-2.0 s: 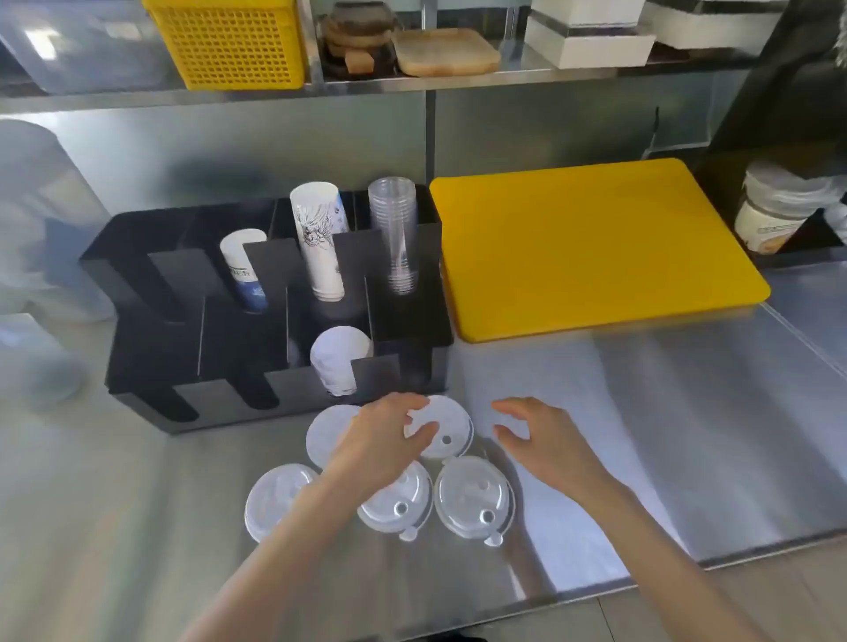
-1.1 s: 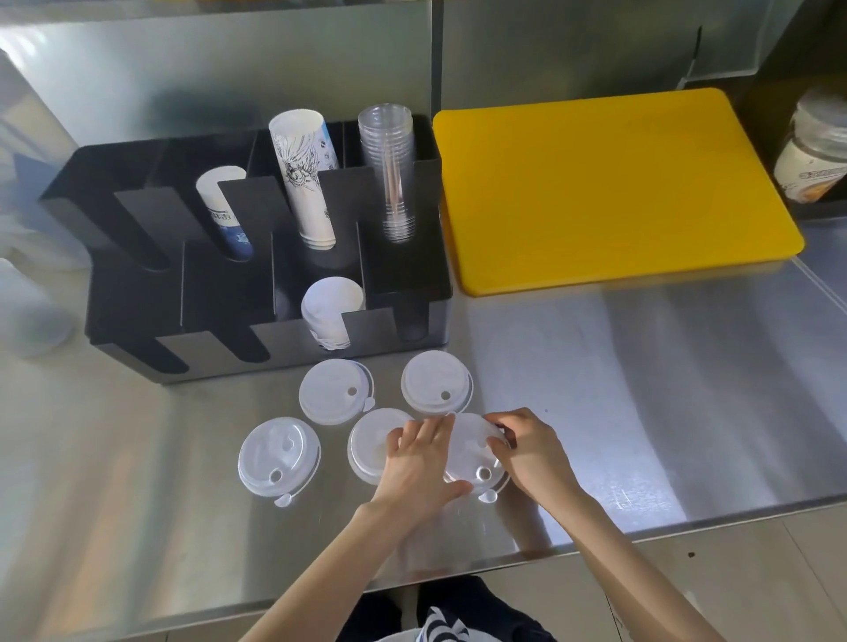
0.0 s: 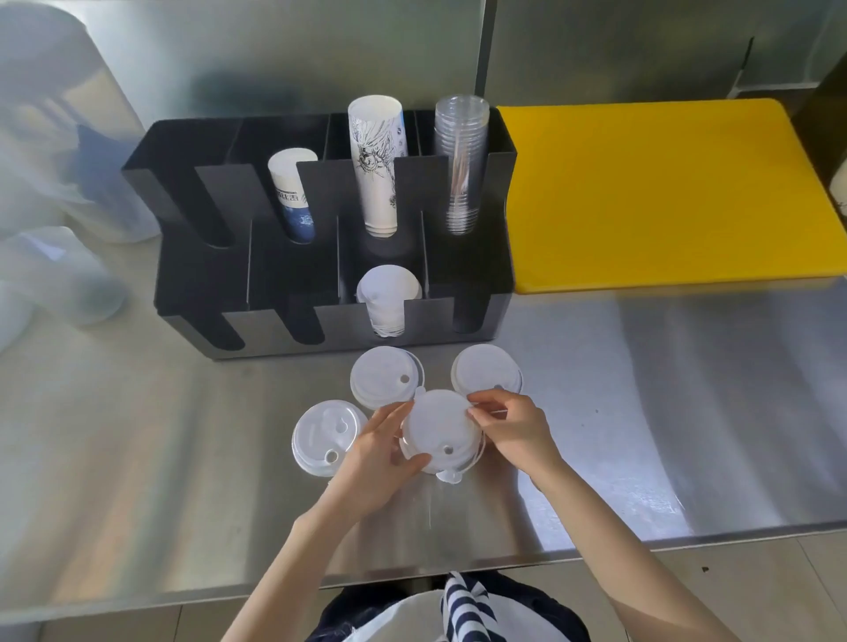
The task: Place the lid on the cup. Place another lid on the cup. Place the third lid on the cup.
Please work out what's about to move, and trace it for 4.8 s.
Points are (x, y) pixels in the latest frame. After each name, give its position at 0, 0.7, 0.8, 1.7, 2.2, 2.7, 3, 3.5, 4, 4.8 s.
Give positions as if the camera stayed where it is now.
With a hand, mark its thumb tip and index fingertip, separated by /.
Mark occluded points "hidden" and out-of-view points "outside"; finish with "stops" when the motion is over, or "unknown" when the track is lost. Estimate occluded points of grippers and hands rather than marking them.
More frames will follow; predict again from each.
white plastic cup lid: (441, 429) (432, 432) (431, 432) (422, 448) (422, 448) (422, 448) (422, 448) hidden hidden hidden
white plastic cup lid: (328, 437) (328, 437) (328, 437) (329, 437) (338, 426) (408, 425) (428, 433) (434, 437) (427, 438) (436, 452)
left hand: (428, 453)/(417, 396) (426, 457)/(406, 408) (426, 456)/(408, 407) (315, 446)/(294, 435) (303, 431)/(302, 426) (382, 441)/(379, 429) (401, 446)/(398, 430) (408, 441)/(400, 420) (398, 436)/(394, 409) (475, 392)/(465, 343)
right hand: (471, 406)/(467, 397) (457, 416)/(452, 406) (456, 417)/(451, 406) (354, 430)/(352, 417) (368, 417)/(364, 398) (437, 409)/(433, 390) (458, 419)/(452, 404) (453, 432)/(455, 414) (442, 441)/(452, 413) (501, 376)/(513, 354)

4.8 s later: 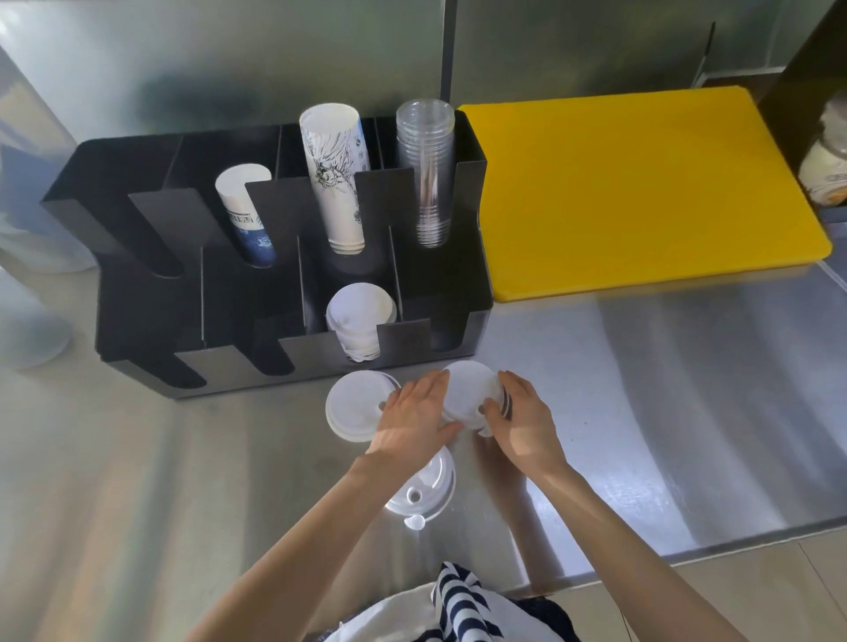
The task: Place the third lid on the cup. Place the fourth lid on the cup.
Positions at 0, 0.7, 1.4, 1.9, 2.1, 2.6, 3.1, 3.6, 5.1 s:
white plastic cup lid: (472, 393) (450, 404) (406, 473) (405, 477) (404, 478) (403, 481) (399, 486) (393, 492) (393, 492)
white plastic cup lid: (361, 405) (361, 405) (361, 405) (361, 405) (361, 405) (361, 405) (361, 405) (361, 406) (396, 435)
left hand: (459, 415)/(445, 362) (439, 427)/(420, 370) (409, 497)/(383, 429) (404, 501)/(383, 432) (404, 500)/(377, 428) (400, 500)/(380, 431) (398, 494)/(376, 429) (334, 432)/(328, 446) (363, 434)/(369, 400)
right hand: (485, 397)/(496, 370) (474, 391)/(476, 378) (436, 454)/(439, 437) (435, 463)/(437, 441) (433, 465)/(436, 436) (431, 466)/(438, 439) (424, 457)/(438, 432) (387, 394)/(397, 367) (425, 419)/(425, 408)

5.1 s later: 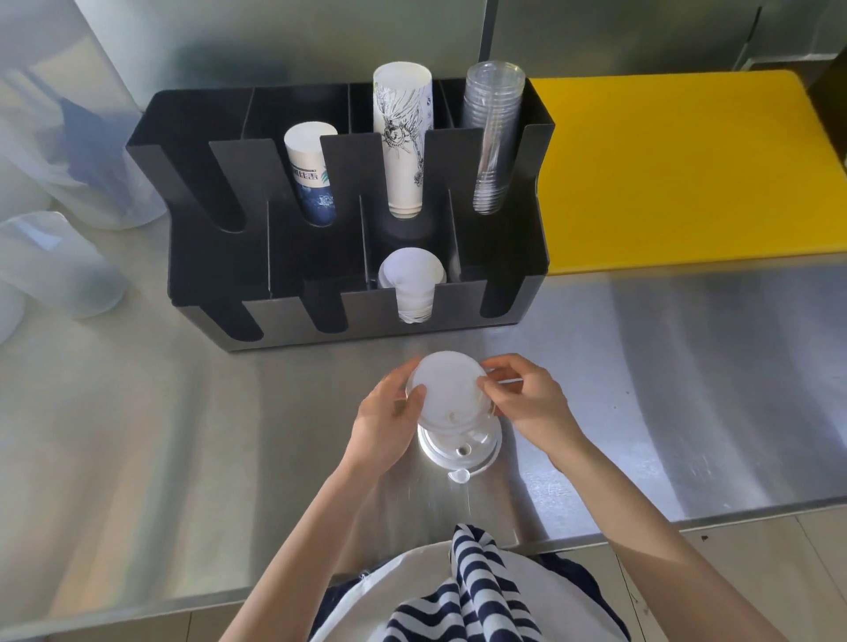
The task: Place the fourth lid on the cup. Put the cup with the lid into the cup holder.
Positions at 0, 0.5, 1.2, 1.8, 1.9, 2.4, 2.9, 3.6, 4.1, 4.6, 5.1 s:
white plastic cup lid: (450, 390) (462, 426) (459, 424) (452, 419) (449, 416) (427, 392) (429, 378) (422, 341) (398, 259) (401, 232) (412, 238)
left hand: (421, 386)/(425, 356) (432, 412)/(436, 379) (432, 417)/(425, 393) (426, 406)/(427, 403) (423, 404)/(425, 404) (393, 381)/(397, 382) (398, 378)/(399, 361) (425, 379)/(387, 307) (400, 298)/(363, 226) (401, 267)/(372, 200) (414, 264)/(389, 202)
right hand: (481, 375)/(479, 365) (491, 412)/(488, 399) (491, 406)/(494, 390) (486, 407)/(479, 404) (483, 404)/(476, 400) (442, 420)/(448, 429) (437, 418)/(429, 440) (434, 381)/(423, 405) (406, 302)/(399, 325) (400, 278)/(392, 294) (405, 283)/(401, 298)

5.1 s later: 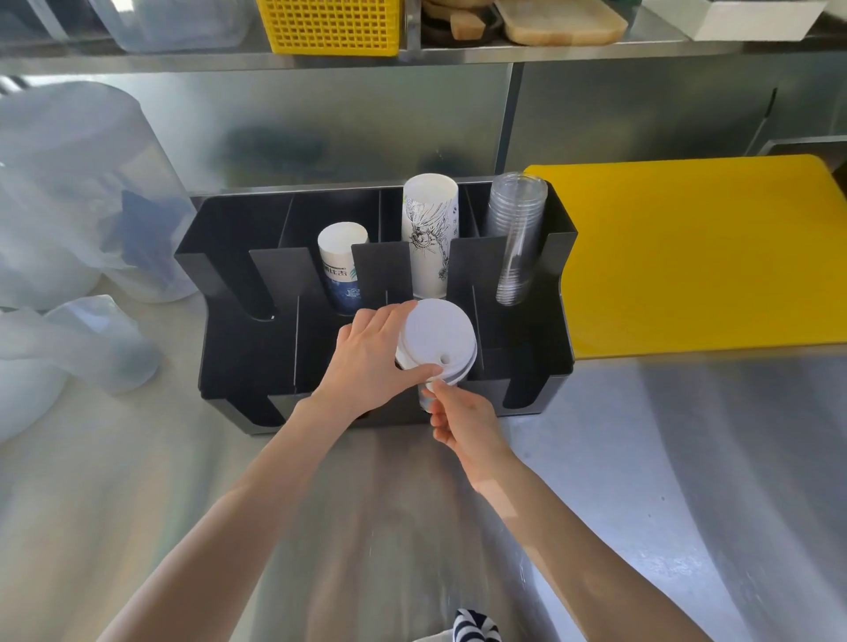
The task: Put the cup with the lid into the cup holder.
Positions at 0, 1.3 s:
white plastic cup lid: (437, 339) (438, 357)
left hand: (438, 364)/(415, 300) (437, 374)/(416, 318)

